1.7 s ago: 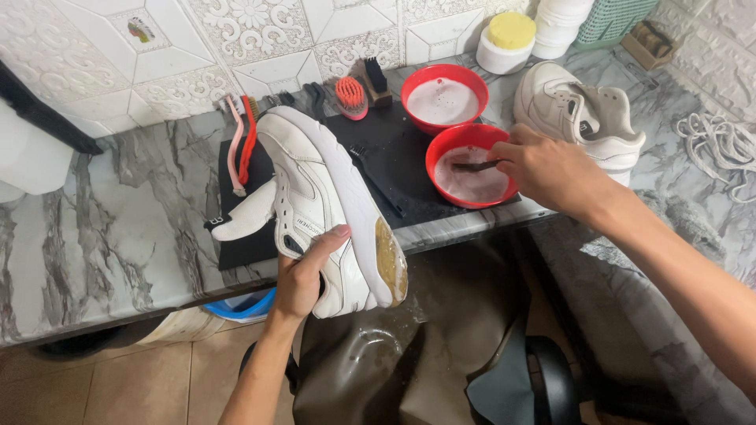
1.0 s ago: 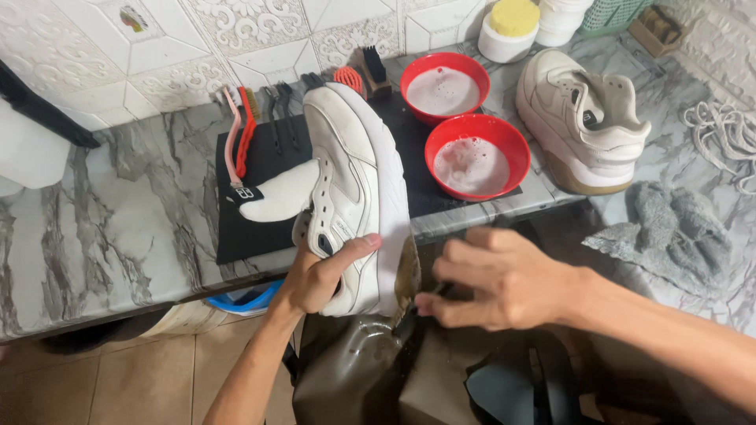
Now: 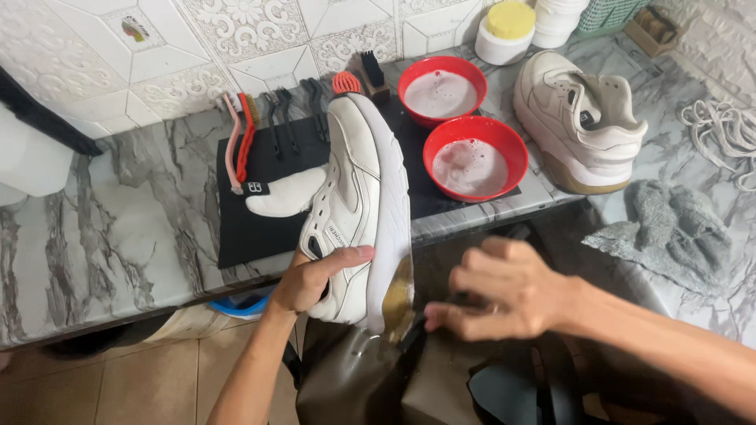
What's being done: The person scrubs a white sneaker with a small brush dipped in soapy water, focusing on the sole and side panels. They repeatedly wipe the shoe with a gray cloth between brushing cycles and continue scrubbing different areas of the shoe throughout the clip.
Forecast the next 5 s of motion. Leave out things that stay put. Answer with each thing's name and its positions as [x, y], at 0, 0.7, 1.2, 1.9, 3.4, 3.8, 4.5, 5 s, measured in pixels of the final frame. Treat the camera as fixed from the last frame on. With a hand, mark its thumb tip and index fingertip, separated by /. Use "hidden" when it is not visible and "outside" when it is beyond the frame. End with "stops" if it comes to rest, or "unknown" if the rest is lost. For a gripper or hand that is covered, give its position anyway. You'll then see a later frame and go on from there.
white sneaker with tan sole: [360, 213] [335, 221] [300, 211] [328, 197] [326, 185] [328, 177] [324, 180] [303, 183]
small black brush with pale bristles: [435, 312] [470, 142] [478, 146] [431, 280] [439, 233] [434, 222] [429, 223] [420, 199]
left hand: [374, 263]/[374, 221] [339, 269]/[338, 240] [331, 258]/[316, 222] [362, 236]/[363, 208] [377, 259]/[370, 225] [373, 261]/[364, 248] [370, 269]/[360, 255] [358, 247]/[338, 186]
right hand: [428, 320]/[450, 322] [481, 154]/[489, 143] [517, 152]/[494, 140] [419, 285]/[431, 277] [427, 245]/[450, 248] [449, 242]/[446, 235] [432, 246]/[433, 240] [424, 219]/[422, 208]

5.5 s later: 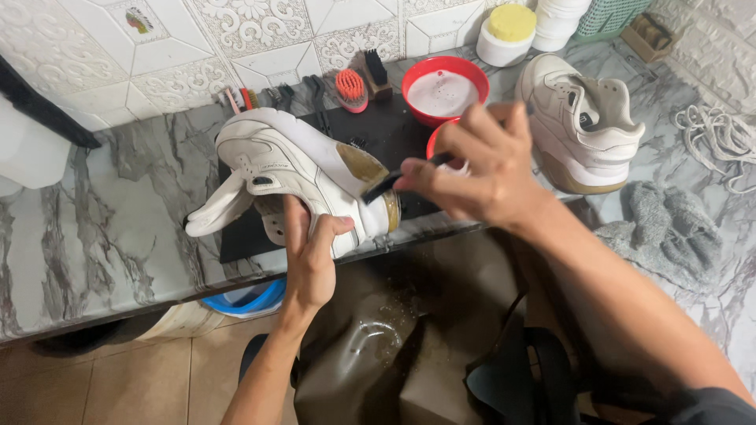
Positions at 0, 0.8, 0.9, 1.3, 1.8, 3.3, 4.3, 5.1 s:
white sneaker with tan sole: [301, 179] [304, 184] [287, 181] [299, 189] [311, 193] [310, 187] [337, 183] [340, 183]
small black brush with pale bristles: [413, 172] [387, 230] [380, 245] [442, 239] [396, 278] [493, 145] [437, 253] [437, 261]
left hand: [347, 226]/[321, 178] [346, 219]/[299, 171] [332, 213]/[280, 167] [345, 218]/[301, 170] [376, 244]/[354, 200] [360, 240]/[338, 185] [379, 258]/[369, 219] [372, 261]/[370, 224]
right hand: [404, 174]/[421, 178] [397, 253]/[388, 242] [398, 269]/[397, 269] [433, 253]/[434, 233] [401, 248]/[385, 242] [525, 159]/[512, 144] [440, 259]/[444, 267] [428, 267]/[439, 276]

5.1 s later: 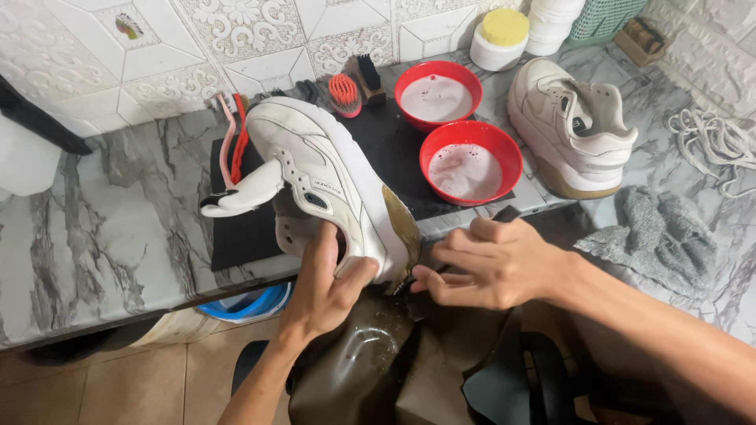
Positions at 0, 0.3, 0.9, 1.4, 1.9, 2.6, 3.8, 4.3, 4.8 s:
white sneaker with tan sole: [331, 189] [331, 191] [341, 190] [327, 195] [326, 195] [360, 210] [358, 207] [266, 301] [322, 344]
small black brush with pale bristles: [428, 269] [424, 270] [444, 236] [450, 237] [452, 241] [430, 260] [424, 294] [496, 141] [472, 175]
left hand: [364, 268]/[362, 230] [368, 267]/[364, 226] [364, 283]/[359, 261] [354, 273]/[343, 227] [362, 274]/[333, 211] [352, 308]/[326, 294] [366, 304]/[346, 300] [319, 390]/[239, 307] [308, 377]/[314, 330]
right hand: [418, 276]/[430, 284] [424, 268]/[438, 275] [439, 251]/[455, 243] [445, 246]/[463, 241] [447, 249]/[460, 246] [435, 272]/[451, 255] [420, 312]/[443, 294] [536, 152]/[512, 141] [512, 191]/[495, 173]

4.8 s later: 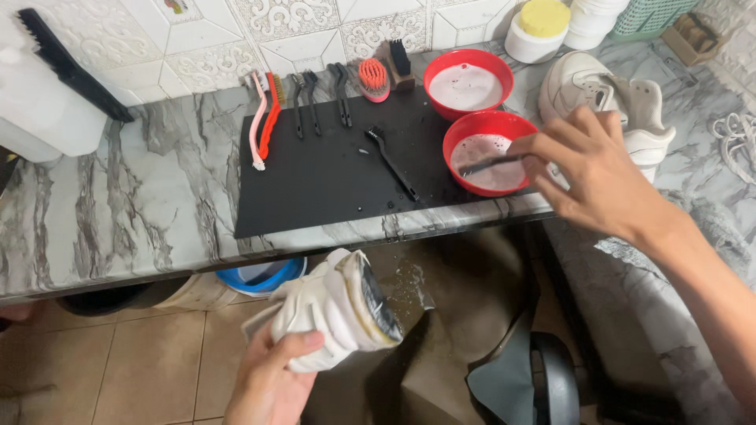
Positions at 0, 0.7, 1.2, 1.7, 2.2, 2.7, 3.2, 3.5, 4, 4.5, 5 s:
white sneaker with tan sole: [334, 313] [373, 292] [378, 298] [368, 301] [374, 297] [372, 285] [384, 279] [390, 287] [388, 291] [386, 288] [390, 294]
small black brush with pale bristles: [496, 162] [437, 299] [435, 311] [436, 313] [431, 317] [494, 148] [493, 146] [447, 269] [452, 260] [443, 270] [452, 232]
left hand: [319, 341]/[327, 300] [385, 319]/[388, 329] [384, 324]/[385, 332] [375, 308]/[357, 313] [385, 309]/[374, 315] [382, 301]/[374, 300] [390, 299]/[396, 292] [400, 303]/[388, 316] [398, 305]/[393, 309] [394, 306]/[385, 312] [393, 313]/[370, 325]
right hand: [535, 181]/[519, 161] [434, 309]/[433, 295] [432, 322]/[437, 308] [426, 328]/[440, 318] [413, 330]/[449, 336] [513, 156]/[524, 150] [522, 149]/[507, 146] [452, 286]/[449, 270] [444, 283]/[449, 270] [441, 292]/[447, 275] [450, 245]/[457, 231]

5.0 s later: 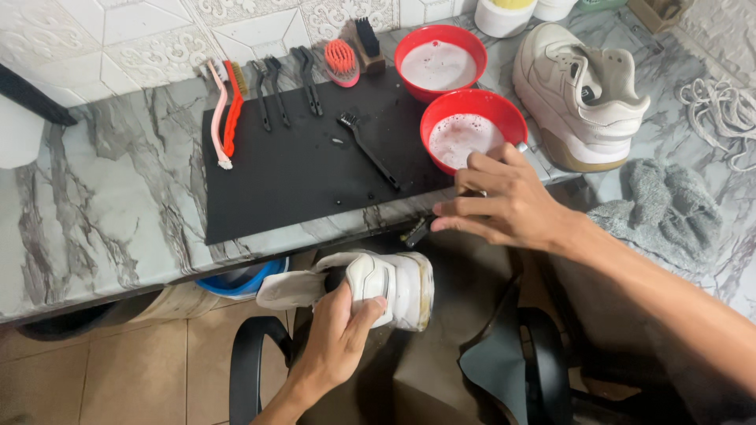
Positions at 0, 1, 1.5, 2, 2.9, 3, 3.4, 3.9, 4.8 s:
white sneaker with tan sole: [376, 288] [360, 282] [361, 283] [350, 285] [345, 286] [346, 285] [348, 287] [349, 290] [290, 282]
small black brush with pale bristles: [435, 220] [426, 265] [425, 259] [410, 211] [360, 302] [372, 288] [345, 130] [345, 157] [345, 157]
gray cloth: [661, 215] [661, 215] [661, 215] [661, 215] [661, 215] [661, 215] [661, 215] [661, 215] [377, 297]
left hand: [380, 307]/[358, 322] [373, 297]/[368, 299] [372, 303]/[366, 304] [358, 303]/[347, 316] [362, 314]/[359, 311] [361, 313]/[356, 313] [339, 300]/[346, 282] [318, 308]/[328, 283] [327, 315]/[303, 285]
right hand: [434, 234]/[440, 218] [423, 284]/[434, 275] [428, 281]/[434, 263] [416, 221]/[420, 205] [387, 306]/[405, 281] [396, 291]/[417, 267] [384, 168]/[359, 149] [629, 187]/[689, 160] [419, 312]/[384, 309]

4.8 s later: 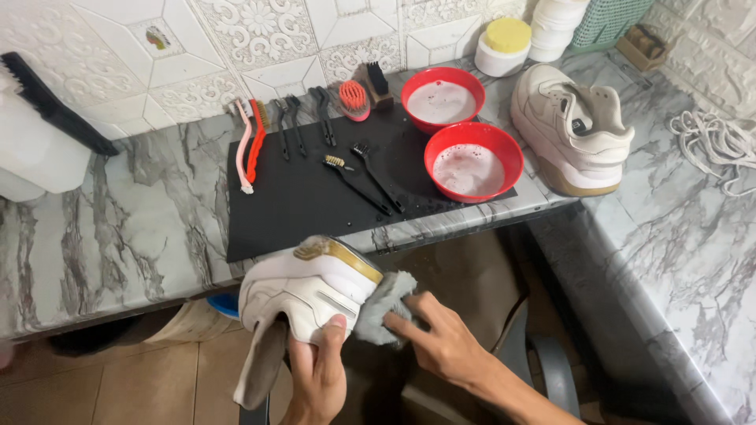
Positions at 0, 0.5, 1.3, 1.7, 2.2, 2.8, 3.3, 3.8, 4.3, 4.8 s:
white sneaker with tan sole: [305, 295] [264, 274] [282, 224] [255, 212] [229, 191] [275, 200] [307, 207] [255, 199] [276, 226] [290, 246]
gray cloth: [385, 309] [374, 272] [382, 214] [424, 247] [352, 242] [368, 263] [424, 170] [410, 279] [376, 268] [549, 245]
left hand: [338, 327]/[316, 299] [360, 330]/[349, 322] [364, 309]/[346, 306] [331, 293]/[313, 301] [328, 291]/[298, 319] [322, 314]/[281, 324] [329, 317]/[316, 322] [306, 285]/[296, 291] [328, 283]/[319, 282] [335, 286]/[308, 298]
right hand: [425, 327]/[392, 322] [400, 302]/[381, 287] [384, 239]/[403, 234] [443, 272]/[437, 258] [387, 278]/[357, 254] [394, 272]/[402, 263] [434, 176]/[428, 150] [419, 300]/[416, 283] [396, 298]/[376, 292] [560, 261]/[552, 239]

